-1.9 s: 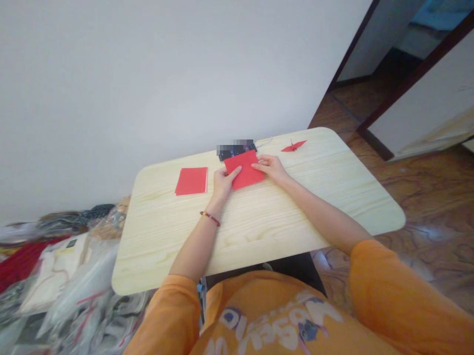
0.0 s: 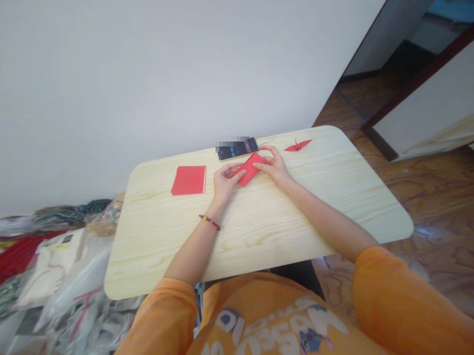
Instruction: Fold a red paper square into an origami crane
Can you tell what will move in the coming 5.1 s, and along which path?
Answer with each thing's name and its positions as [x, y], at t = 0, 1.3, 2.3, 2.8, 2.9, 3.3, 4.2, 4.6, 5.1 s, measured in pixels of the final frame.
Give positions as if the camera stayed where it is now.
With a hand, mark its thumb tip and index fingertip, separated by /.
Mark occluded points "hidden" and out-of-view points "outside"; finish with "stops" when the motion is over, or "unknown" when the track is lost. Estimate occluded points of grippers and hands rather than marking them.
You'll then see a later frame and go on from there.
red origami paper sheet: [250, 169] [251, 181] stops
right hand: [253, 165]/[259, 151] [249, 176]/[250, 165] [251, 169]/[255, 168] [251, 171]/[252, 169] stops

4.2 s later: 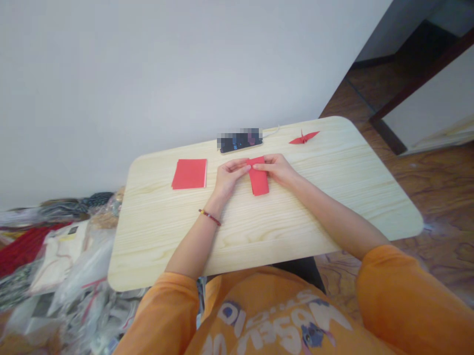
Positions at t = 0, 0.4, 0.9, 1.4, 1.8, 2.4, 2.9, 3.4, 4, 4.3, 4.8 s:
red origami paper sheet: [258, 177] [258, 177] [257, 175] [252, 167] [252, 167] [253, 166] [253, 166] [253, 165] [253, 167] [251, 166] [249, 162]
left hand: [252, 167]/[247, 160] [251, 168]/[248, 160] [254, 168]/[248, 159] [247, 161]/[232, 164] [247, 162]/[245, 158] [250, 166]/[245, 157] [250, 166]/[245, 157] [250, 167]/[245, 157] [250, 167]/[245, 157] [249, 167]/[242, 157] [247, 164]/[240, 155]
right hand: [253, 167]/[252, 164] [253, 167]/[252, 164] [252, 165]/[251, 162] [249, 171]/[251, 170] [249, 171]/[251, 170] [249, 174]/[251, 171] [249, 175]/[251, 171] [249, 175]/[252, 171] [252, 162]/[258, 168] [250, 161]/[262, 168] [251, 159]/[266, 169]

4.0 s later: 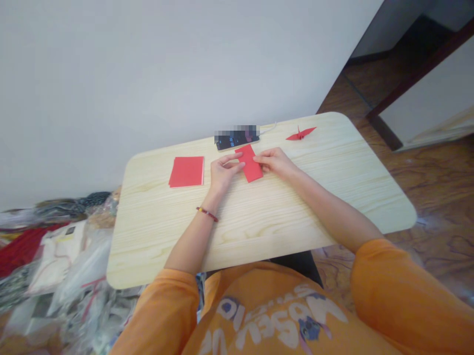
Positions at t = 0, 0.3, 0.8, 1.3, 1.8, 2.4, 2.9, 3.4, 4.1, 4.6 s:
red origami paper sheet: [250, 164] [248, 162] [246, 159] [241, 156] [251, 165] [256, 168] [256, 169] [254, 166] [248, 174] [237, 164]
left hand: [247, 164]/[242, 154] [246, 163]/[239, 154] [243, 161]/[236, 151] [238, 158]/[231, 149] [249, 165]/[243, 154] [254, 169]/[249, 158] [253, 169]/[249, 159] [251, 167]/[242, 156] [248, 159]/[236, 154] [225, 151]/[218, 151]
right hand: [249, 159]/[255, 165] [247, 157]/[259, 165] [248, 155]/[263, 166] [250, 156]/[262, 167] [251, 156]/[260, 160] [259, 147]/[264, 154] [256, 151]/[262, 154] [254, 153]/[259, 154] [250, 163]/[253, 165] [252, 164]/[255, 165]

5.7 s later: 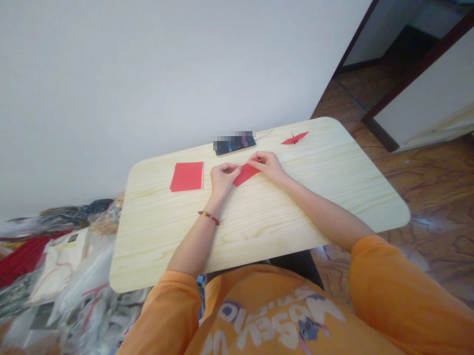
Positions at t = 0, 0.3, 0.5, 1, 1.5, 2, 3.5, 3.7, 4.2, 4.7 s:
red origami paper sheet: [247, 172] [251, 163] [250, 164] [245, 171] [244, 171] [247, 172] stops
left hand: [241, 167]/[241, 168] [228, 165]/[228, 165] [232, 160]/[228, 157] [238, 163]/[233, 155] [242, 164]/[240, 158] [245, 166]/[240, 162] stops
right hand: [248, 163]/[249, 164] [255, 154]/[257, 155] [252, 156]/[255, 157] [250, 167]/[245, 162] [247, 167]/[253, 167] [246, 168]/[250, 160] [246, 166]/[249, 166] stops

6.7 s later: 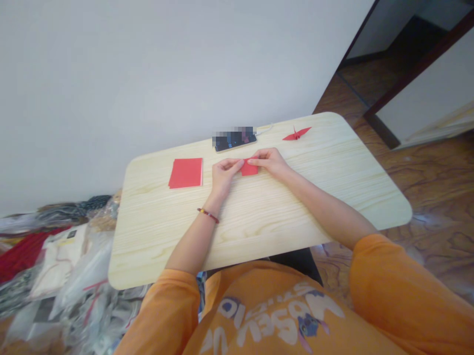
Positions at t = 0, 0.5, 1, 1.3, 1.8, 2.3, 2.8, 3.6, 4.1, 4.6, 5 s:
red origami paper sheet: [250, 167] [247, 165] [246, 163] [247, 164] [247, 164] [245, 163] [244, 161] [247, 163] [246, 162] [241, 159] [241, 154]
left hand: [245, 161]/[242, 162] [242, 158]/[238, 160] [241, 158]/[238, 161] [242, 157]/[239, 160] [242, 157]/[239, 160] [240, 156]/[238, 160] [238, 154]/[235, 158] [240, 155]/[237, 160] [239, 154]/[236, 159] [234, 153]/[233, 158] [233, 153]/[231, 158]

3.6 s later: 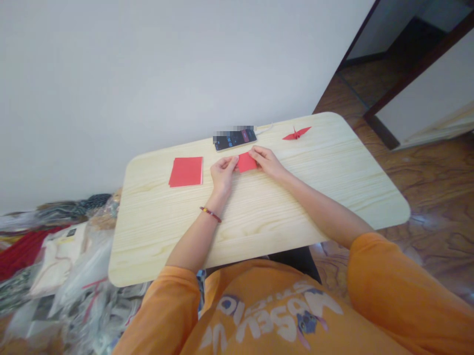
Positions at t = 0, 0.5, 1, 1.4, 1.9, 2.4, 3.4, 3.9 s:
red origami paper sheet: [247, 162] [246, 161] [241, 158] [241, 153] [242, 161] [250, 166] [239, 161] [248, 165]
left hand: [240, 154]/[237, 159] [239, 153]/[236, 158] [234, 152]/[233, 157] [233, 153]/[231, 157] [238, 155]/[235, 155] [247, 161]/[244, 163] [233, 153]/[231, 156] [242, 159]/[241, 161]

